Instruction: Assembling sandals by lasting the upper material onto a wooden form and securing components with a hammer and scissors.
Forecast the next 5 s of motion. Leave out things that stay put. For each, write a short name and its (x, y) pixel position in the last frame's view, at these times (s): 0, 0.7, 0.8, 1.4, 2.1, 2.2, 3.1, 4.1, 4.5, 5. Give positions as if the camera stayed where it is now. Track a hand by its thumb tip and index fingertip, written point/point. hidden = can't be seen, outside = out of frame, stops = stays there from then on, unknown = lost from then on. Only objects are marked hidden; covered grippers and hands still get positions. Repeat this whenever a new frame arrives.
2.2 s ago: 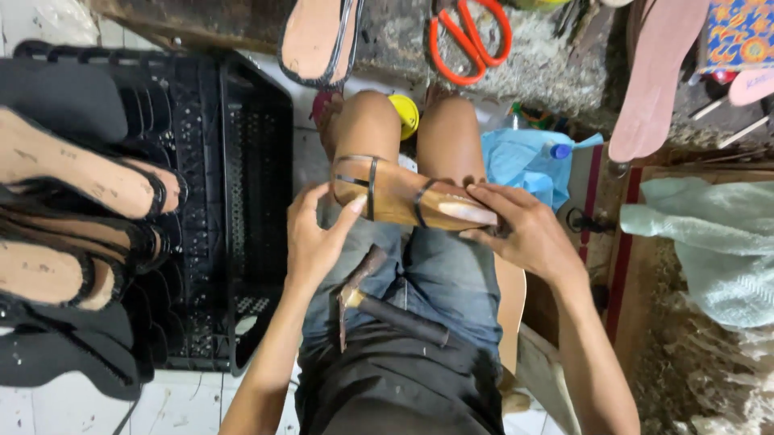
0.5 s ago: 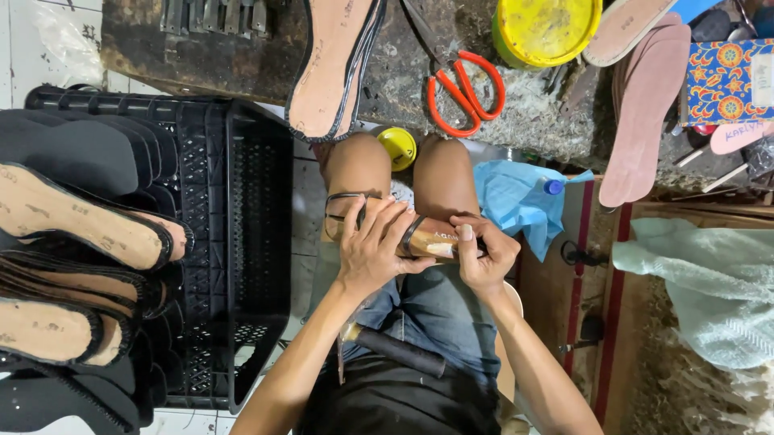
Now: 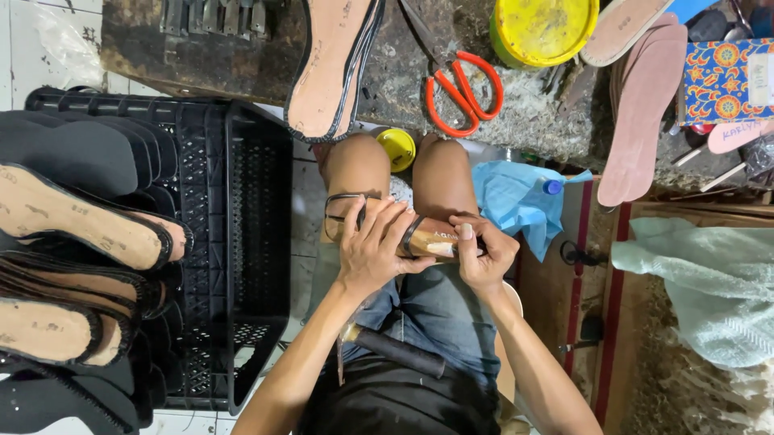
wooden shoe last with sandal: (402, 230) (409, 232) (408, 230) (398, 219) (398, 224) (393, 228) (409, 259) (426, 244) (429, 226) (430, 239)
smooth black strap: hidden hidden hidden hidden hidden outside (463, 322) (485, 348) (469, 323) (458, 312)
left hand: (440, 256)/(414, 211) (441, 258)/(415, 212) (437, 256)/(415, 212) (426, 244)/(405, 202) (428, 256)/(408, 211) (424, 260)/(401, 219) (464, 335)/(462, 327) (422, 250)/(439, 230) (406, 257)/(422, 208) (403, 256)/(421, 247)
right hand: (464, 224)/(457, 238) (460, 94)/(456, 95) outside outside outside outside/(407, 6) (479, 291)/(471, 264) (479, 303)/(462, 309) (459, 280)/(450, 284) (440, 272)/(439, 273)

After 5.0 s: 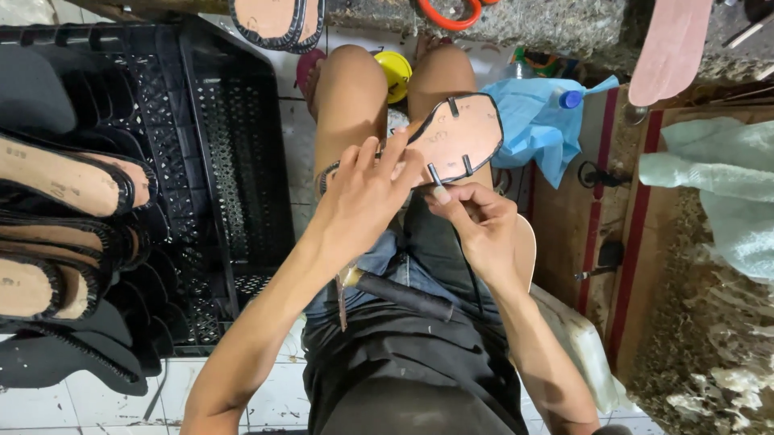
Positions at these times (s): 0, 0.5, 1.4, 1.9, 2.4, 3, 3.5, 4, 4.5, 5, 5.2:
wooden shoe last with sandal: (421, 151) (425, 145) (430, 136) (398, 185) (404, 209) (424, 215) (437, 184) (430, 163) (416, 150) stops
smooth black strap: (460, 236) (462, 237) (461, 229) (439, 217) (428, 231) (435, 207) (451, 193) (430, 179) (405, 166) stops
left hand: (393, 179)/(412, 165) (382, 172)/(418, 164) (399, 169)/(427, 148) (384, 229)/(377, 149) (370, 257)/(371, 178) (388, 221)/(397, 193) (416, 272)/(398, 186) (391, 196)/(418, 172) (388, 191)/(405, 140) (392, 193)/(403, 134) (395, 194)/(400, 130)
right hand: (436, 192)/(436, 195) (435, 191)/(436, 190) (448, 213)/(445, 216) (480, 256)/(470, 263) (481, 271)/(471, 279) (446, 255)/(441, 269) (451, 218)/(437, 238) (432, 197)/(418, 212) (409, 207)/(401, 215) (407, 212)/(401, 221) (406, 215)/(401, 222)

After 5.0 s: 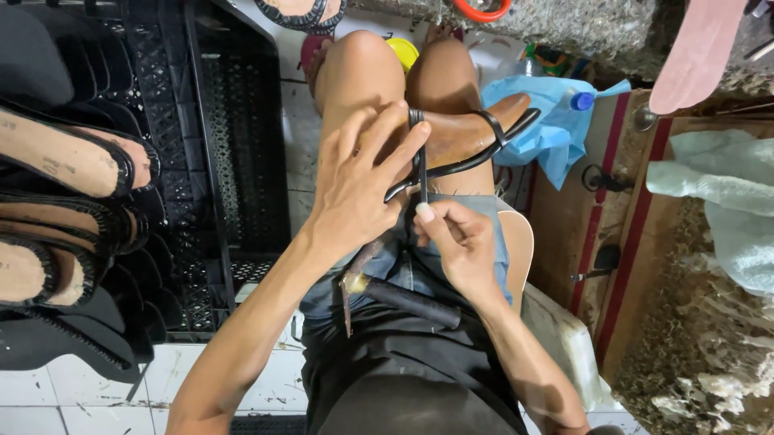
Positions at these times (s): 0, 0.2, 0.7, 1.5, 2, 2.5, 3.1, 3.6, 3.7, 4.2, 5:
wooden shoe last with sandal: (435, 145) (434, 147) (437, 148) (435, 129) (439, 132) (462, 206) (416, 252) (420, 261) (438, 252) (453, 230) (477, 247)
smooth black strap: (421, 163) (420, 163) (417, 159) (411, 128) (412, 136) (464, 218) (438, 307) (439, 321) (446, 308) (457, 278) (498, 314)
left hand: (407, 187)/(426, 127) (408, 188)/(423, 123) (397, 195)/(420, 124) (385, 189)/(403, 107) (388, 192)/(401, 110) (418, 240)/(395, 182) (401, 267)/(381, 219) (398, 273)/(368, 197) (420, 274)/(354, 183) (474, 302)/(468, 282) (481, 371)/(485, 319)
right hand: (422, 208)/(415, 217) (420, 211)/(414, 218) (412, 193)/(407, 200) (407, 165)/(426, 127) (404, 188)/(438, 135) (489, 257)/(466, 225) (469, 323)/(447, 259) (466, 338)/(459, 270) (460, 330)/(471, 262) (463, 300)/(485, 251) (520, 313)/(482, 253)

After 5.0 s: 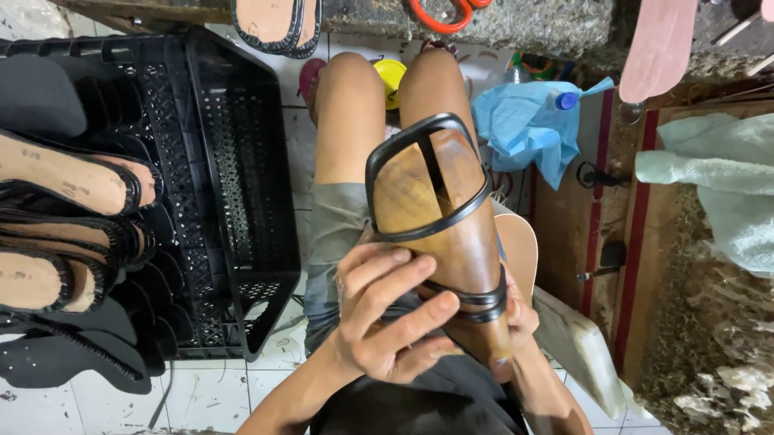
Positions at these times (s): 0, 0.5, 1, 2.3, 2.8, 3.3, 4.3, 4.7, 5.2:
wooden shoe last with sandal: (445, 236) (437, 253) (416, 234) (395, 150) (446, 131) (475, 132) (427, 164) (435, 167) (458, 181)
smooth black strap: (469, 297) (459, 290) (431, 258) hidden hidden hidden (419, 163) (463, 171) (488, 167)
braided black strap: hidden hidden hidden hidden hidden hidden (496, 241) (501, 281) (483, 287)
left hand: (444, 344)/(446, 295) (385, 271)/(384, 214) (387, 236)/(369, 199) (429, 165)/(416, 134) (468, 144)/(456, 122) (486, 132)/(477, 104) (385, 136)/(345, 128) (396, 183)/(361, 135) (437, 246)/(453, 248)
right hand: (495, 299)/(460, 246) (490, 279)/(439, 255) (485, 264)/(432, 257) outside unknown

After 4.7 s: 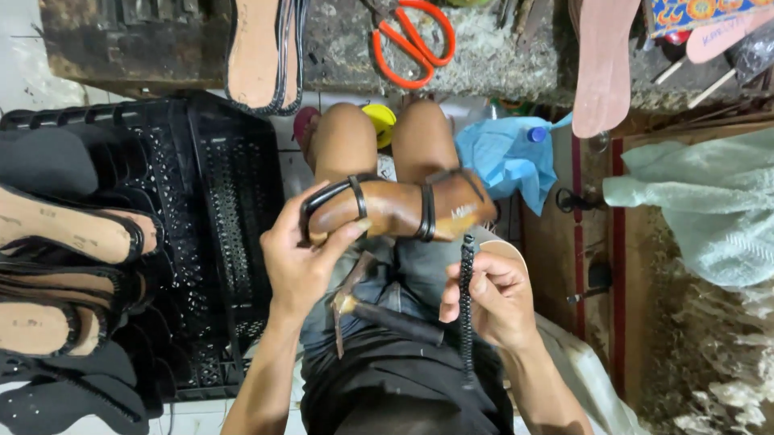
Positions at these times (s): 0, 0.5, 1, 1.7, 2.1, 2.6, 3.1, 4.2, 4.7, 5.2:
wooden shoe last with sandal: (399, 208) (416, 220) (425, 226) (428, 227) (430, 226) (413, 214) (393, 222) (407, 190) stops
smooth black strap: (424, 210) (440, 207) (448, 215) (452, 213) (452, 213) (431, 211) (404, 222) (381, 199) stops
braided black strap: (467, 308) (452, 315) (436, 290) (435, 288) (435, 295) (419, 274) (376, 254) (385, 229) (386, 226) (383, 219)
left hand: (366, 223)/(332, 183) (400, 279)/(415, 280) (418, 295)/(421, 295) (416, 299)/(422, 299) (418, 296)/(414, 300) (392, 265)/(394, 269) (354, 247)/(319, 228) (365, 233)/(376, 205) (361, 235)/(371, 205) (361, 231)/(368, 202)
right hand: (473, 279)/(454, 273) (447, 297)/(442, 286) (439, 299)/(436, 302) (437, 294)/(438, 304) (436, 295)/(438, 305) (435, 295)/(430, 311) (403, 281)/(396, 292) (419, 239)/(403, 261) (407, 248)/(400, 262) (401, 242)/(393, 252)

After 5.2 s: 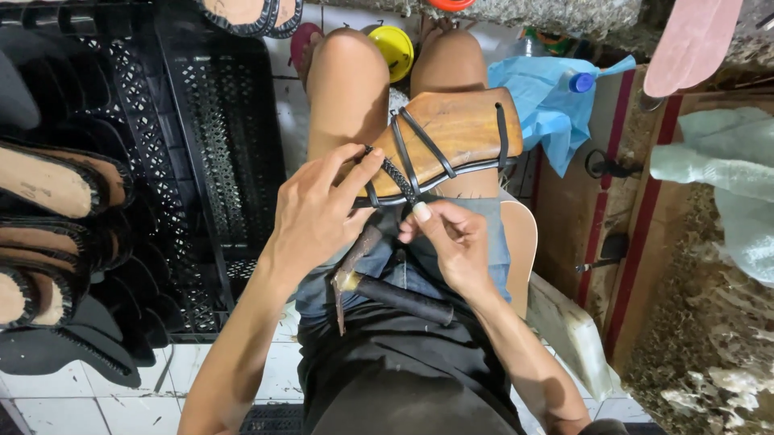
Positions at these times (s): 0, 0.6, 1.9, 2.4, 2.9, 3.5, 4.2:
wooden shoe last with sandal: (438, 145) (433, 128) (394, 171) (404, 133) (404, 127) (407, 129) (403, 140)
smooth black strap: (404, 155) (397, 138) (423, 204) hidden hidden hidden hidden
braided black strap: (398, 179) (390, 155) (419, 189) (415, 168) (457, 87) (454, 89) (419, 169)
hammer with black handle: (381, 291) (381, 291) (381, 291) (384, 281) (477, 213) (562, 195) (509, 143)
left hand: (370, 191)/(381, 159) (374, 181)/(379, 130) (418, 264)/(369, 168) (363, 156)/(390, 94) (353, 153)/(389, 91) (361, 155)/(384, 93) (360, 159)/(392, 92)
right hand: (417, 209)/(406, 220) (408, 175)/(430, 181) (452, 197)/(451, 210) (379, 297)/(383, 263) (460, 238)/(458, 224) (504, 206)/(494, 210) (502, 152)/(496, 171)

